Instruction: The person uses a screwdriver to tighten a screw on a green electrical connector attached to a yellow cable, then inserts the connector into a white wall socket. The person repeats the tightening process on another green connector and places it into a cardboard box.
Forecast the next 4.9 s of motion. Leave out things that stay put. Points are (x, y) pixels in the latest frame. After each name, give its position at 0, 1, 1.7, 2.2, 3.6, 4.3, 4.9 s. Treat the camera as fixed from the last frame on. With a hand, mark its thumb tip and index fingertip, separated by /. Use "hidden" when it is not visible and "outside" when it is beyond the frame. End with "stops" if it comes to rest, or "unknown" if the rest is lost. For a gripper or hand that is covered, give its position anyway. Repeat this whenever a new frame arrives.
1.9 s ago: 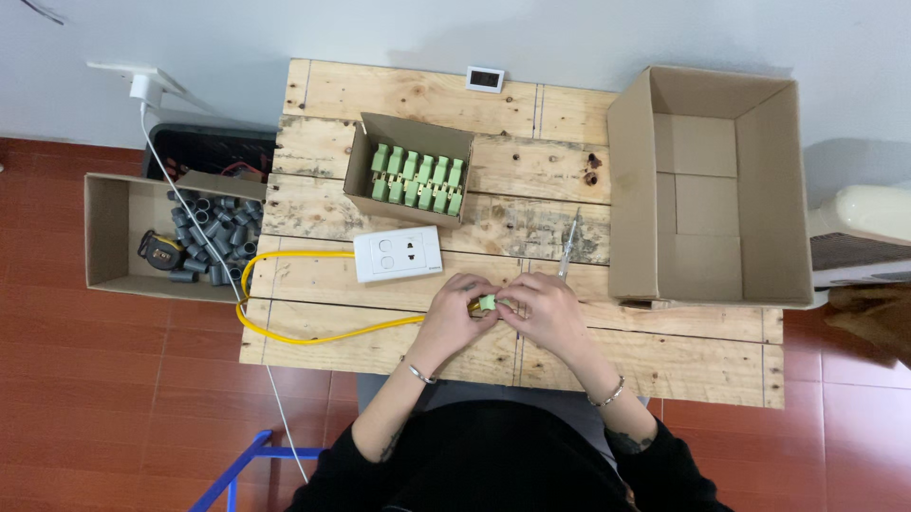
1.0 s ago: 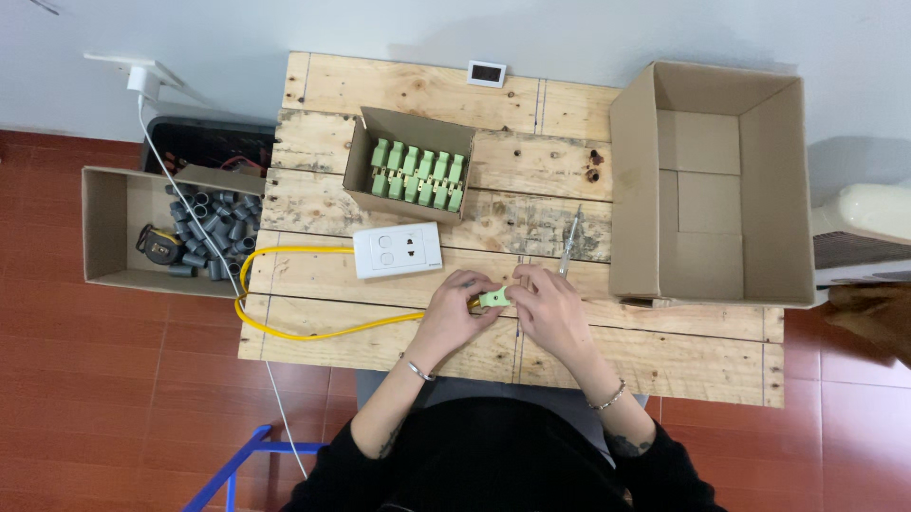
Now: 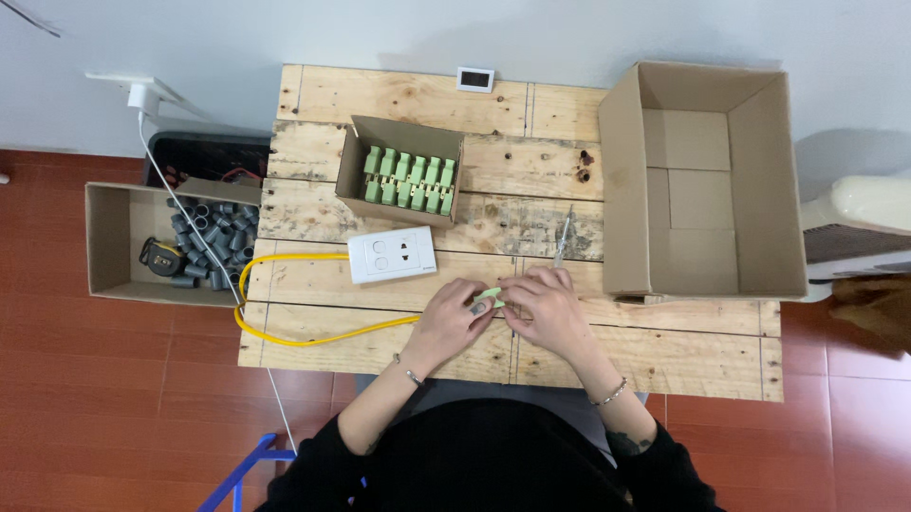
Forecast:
green electrical plug: (490, 297) (492, 287) (496, 279) stops
clear-handled screwdriver: (564, 239) (564, 239) (564, 239) (564, 239) (579, 267) (544, 290) (533, 290)
left hand: (493, 309)/(491, 304) (488, 296)/(482, 285) (488, 271)/(495, 273) (484, 269)/(492, 270) stops
right hand: (504, 308)/(503, 302) (511, 267)/(513, 263) (513, 282)/(506, 280) (510, 281)/(503, 282) (585, 274)/(582, 263) (570, 301)/(559, 301) (578, 305)/(545, 301)

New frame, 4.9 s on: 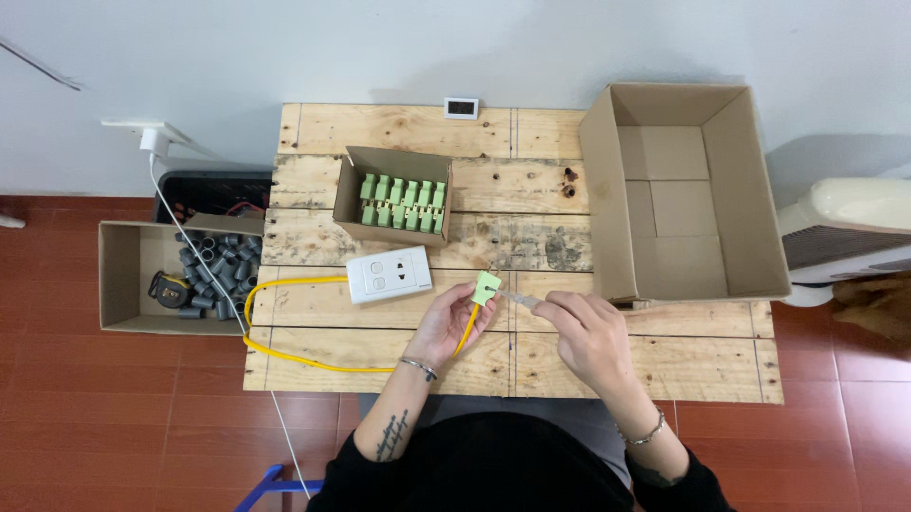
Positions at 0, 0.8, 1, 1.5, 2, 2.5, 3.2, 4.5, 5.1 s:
right hand: (567, 312)/(534, 309) (527, 313)/(535, 306) (528, 306)/(517, 298) (530, 308)/(522, 306) (527, 319)/(512, 306) (530, 296)/(549, 320) (517, 311)/(540, 300) (520, 306)/(529, 298) (515, 309)/(520, 302)

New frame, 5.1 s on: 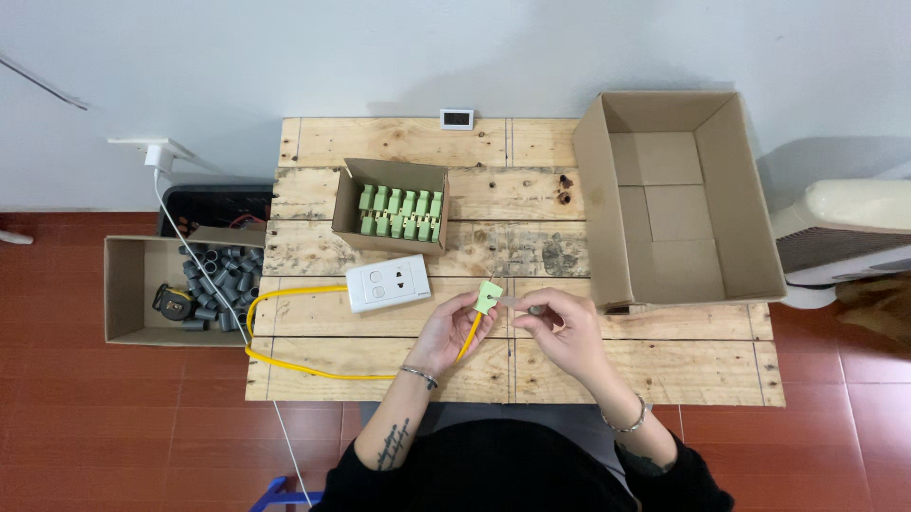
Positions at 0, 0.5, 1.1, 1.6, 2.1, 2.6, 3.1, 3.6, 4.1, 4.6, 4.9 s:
right hand: (510, 316)/(516, 308) (517, 310)/(527, 300) (524, 314)/(508, 314) (514, 311)/(522, 299) (523, 311)/(519, 301) (526, 305)/(527, 300) (530, 304)/(527, 296) (527, 304)/(527, 294) (536, 299)/(522, 290) (518, 304)/(522, 301) (516, 301)/(534, 295)

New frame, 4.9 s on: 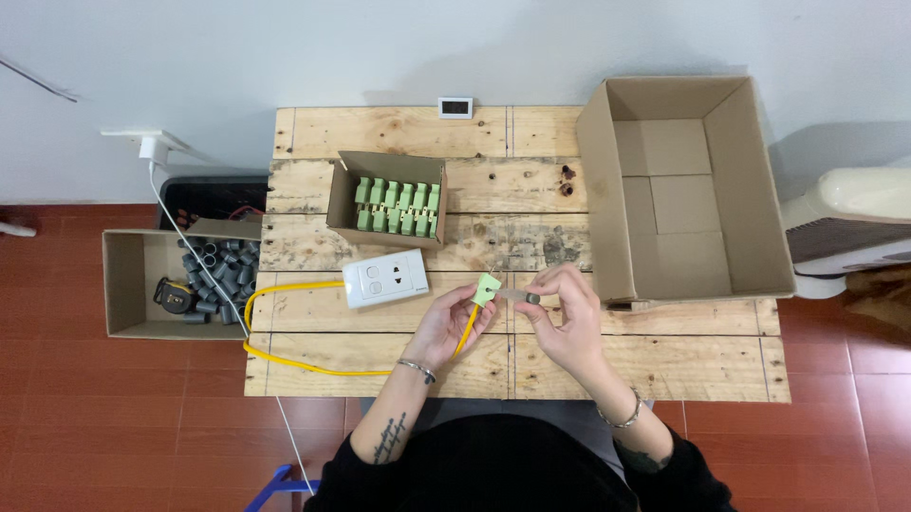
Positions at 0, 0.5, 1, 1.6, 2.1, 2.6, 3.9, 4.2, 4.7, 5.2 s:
green electrical plug: (487, 289) (486, 289) (487, 290) (488, 295) (488, 297) hidden (394, 269) (395, 273) stops
clear-handled screwdriver: (514, 294) (515, 294) (524, 290) (549, 290) (538, 279) (531, 277) stops
yellow cable: (249, 346) (249, 347) (249, 346) (247, 348) (246, 350) (239, 355) (232, 317) (232, 319) stops
left hand: (477, 285)/(486, 288) (477, 286)/(486, 289) (478, 285)/(489, 288) (479, 290)/(486, 289) (480, 298)/(483, 296) (481, 312)/(480, 320) (373, 299)/(348, 275) (372, 295)/(349, 272) (367, 294)/(356, 270) (371, 294)/(368, 274)
right hand: (514, 300)/(533, 294) (513, 300)/(542, 300) (526, 288)/(551, 295) (564, 290)/(579, 286) (535, 309)/(549, 312) (486, 323)/(471, 312) (387, 283)/(385, 267) (388, 284)/(385, 268) (382, 283)/(380, 265) (380, 286)/(379, 269)

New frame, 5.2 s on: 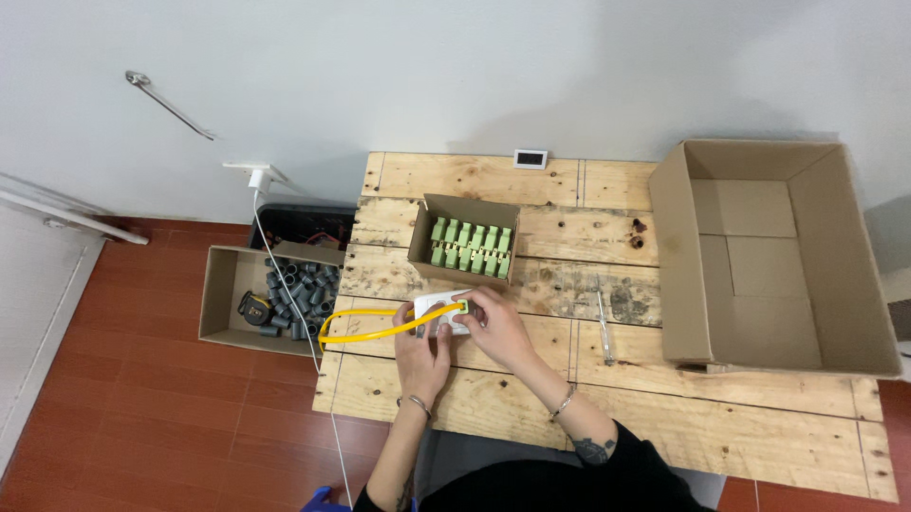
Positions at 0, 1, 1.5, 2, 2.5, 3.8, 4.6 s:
right hand: (453, 316)/(454, 300) (454, 317)/(455, 300) (453, 318)/(454, 301) (454, 318)/(456, 300) (455, 317)/(457, 298) (474, 318)/(461, 298) (479, 318)/(463, 299)

